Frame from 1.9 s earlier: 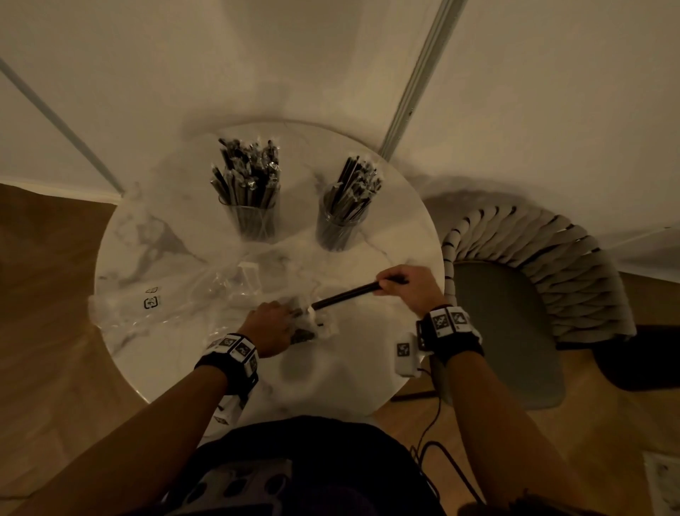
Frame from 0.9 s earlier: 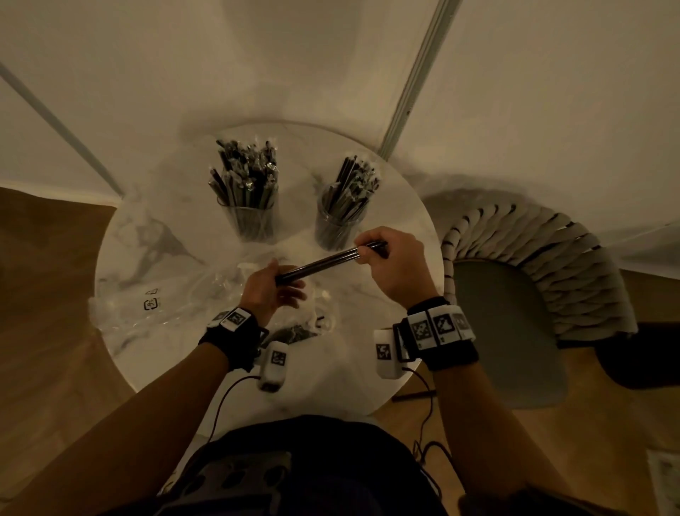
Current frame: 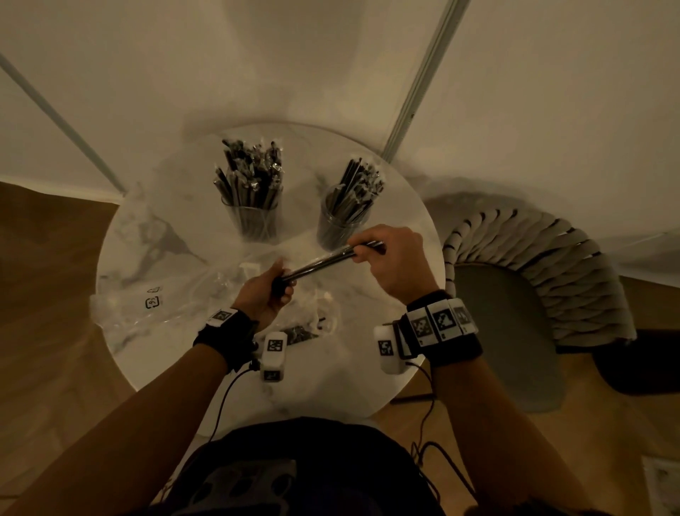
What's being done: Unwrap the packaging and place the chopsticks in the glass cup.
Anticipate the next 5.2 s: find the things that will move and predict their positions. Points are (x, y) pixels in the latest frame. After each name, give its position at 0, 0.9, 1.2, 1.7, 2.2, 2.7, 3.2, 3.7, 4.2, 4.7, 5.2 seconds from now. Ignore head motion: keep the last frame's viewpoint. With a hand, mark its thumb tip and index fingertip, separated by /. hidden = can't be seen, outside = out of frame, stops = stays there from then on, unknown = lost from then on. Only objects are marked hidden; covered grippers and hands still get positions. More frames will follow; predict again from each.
bunch of black chopsticks: (327, 262) (352, 177) hidden hidden hidden hidden hidden hidden hidden hidden hidden
bunch of black chopsticks: (295, 335) (295, 335) (295, 335) (295, 335) (295, 335) (304, 333) (310, 328) (313, 320) (330, 311) (333, 311) (383, 276)
crinkled clear plastic wrapper: (304, 320) (305, 320) (301, 319) (302, 320) (303, 325) (303, 326) (306, 325) (305, 321) (304, 319) (304, 319) (300, 307)
left hand: (280, 259)/(290, 273) (312, 318)/(301, 308) (315, 328)/(299, 309) (298, 337)/(290, 301) (297, 343)/(290, 329) (309, 337)/(296, 323) (304, 336)/(303, 321) (308, 324)/(303, 327) (305, 320)/(303, 310) (309, 321)/(306, 317) (299, 338)/(291, 307)
right hand: (358, 247)/(352, 241) (378, 154)/(363, 149) (338, 178)/(337, 174) (345, 189)/(339, 169) (347, 263)/(337, 267) (325, 335)/(319, 324) (333, 329)/(326, 331) (330, 312)/(328, 307) (351, 288)/(349, 291) (346, 299)/(341, 302) (418, 256)/(413, 258)

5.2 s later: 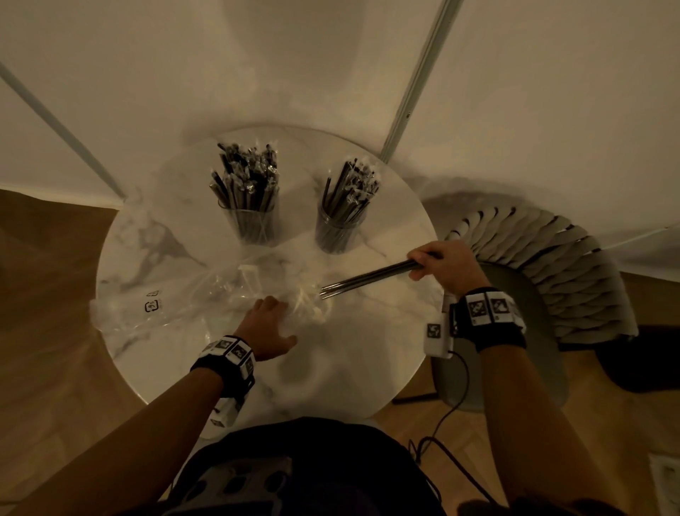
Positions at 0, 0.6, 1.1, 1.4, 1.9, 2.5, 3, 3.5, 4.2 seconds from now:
bunch of black chopsticks: (377, 276) (351, 258) (323, 268) (322, 268) (352, 177) (342, 181) hidden hidden hidden
left hand: (298, 339)/(290, 308) (285, 265)/(303, 271) (281, 275)/(294, 276) (282, 274)/(291, 276) (291, 285)/(294, 285) (289, 315)/(290, 312) (290, 318)/(289, 316) (287, 318)/(287, 314) (280, 309)/(282, 306)
right hand: (414, 256)/(410, 257) (394, 236)/(390, 239) (355, 244)/(350, 248) (353, 253)/(347, 252) (391, 150)/(381, 151) (360, 166)/(349, 164) (338, 185)/(330, 163) (337, 193)/(332, 176) (350, 186)/(351, 165)

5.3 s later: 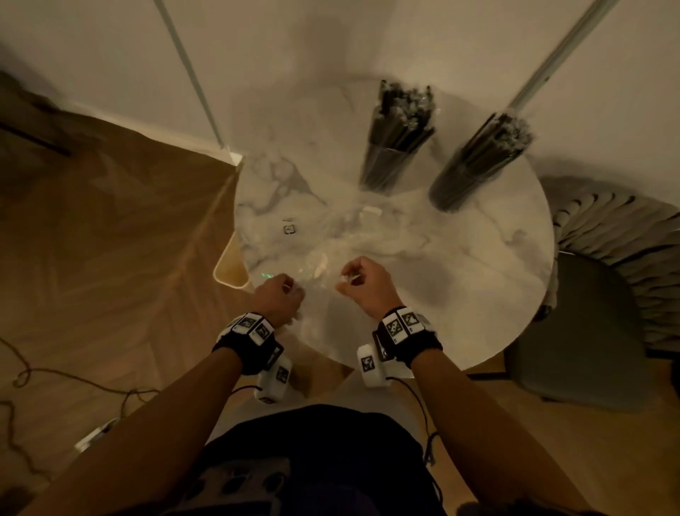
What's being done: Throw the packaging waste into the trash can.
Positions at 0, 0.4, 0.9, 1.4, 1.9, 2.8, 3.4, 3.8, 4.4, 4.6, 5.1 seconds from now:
crinkled clear plastic wrapper: (313, 277) (193, 302) (177, 276) (187, 253) (224, 260) (244, 248) stops
clear plastic bag with recycling marks: (317, 227) (317, 227) (317, 227) (317, 227) (317, 227) (317, 227) (327, 224) (322, 229) (284, 223) (255, 215) (189, 246)
left hand: (304, 290)/(299, 293) (194, 291)/(190, 300) (177, 278)/(183, 278) (189, 268)/(191, 272) (222, 258)/(217, 261) (214, 220)/(222, 219) (320, 230)/(321, 226) (313, 241)/(307, 216) (279, 216)/(276, 217) (246, 215)/(246, 209) (183, 227)/(190, 221)
right hand: (338, 288)/(345, 276) (208, 315)/(200, 306) (187, 301)/(176, 292) (198, 261)/(191, 257) (206, 304)/(204, 303) (211, 272)/(212, 273) (326, 245)/(325, 237) (315, 228)/(349, 234) (299, 216)/(312, 218) (263, 219)/(290, 210) (214, 232)/(209, 222)

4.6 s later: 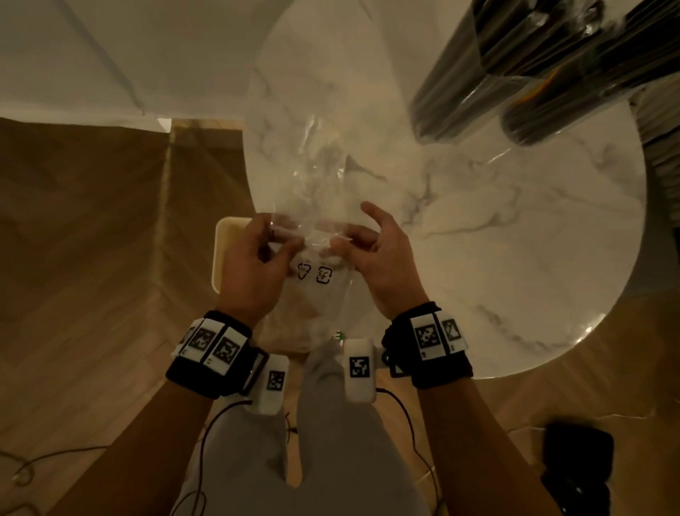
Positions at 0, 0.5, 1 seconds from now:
clear plastic bag with recycling marks: (313, 234) (240, 309) (214, 313)
left hand: (301, 239)/(296, 228) (206, 287)/(213, 273) (203, 319)/(211, 304)
right hand: (334, 240)/(357, 209) (256, 277)/(244, 265) (216, 267)/(211, 255)

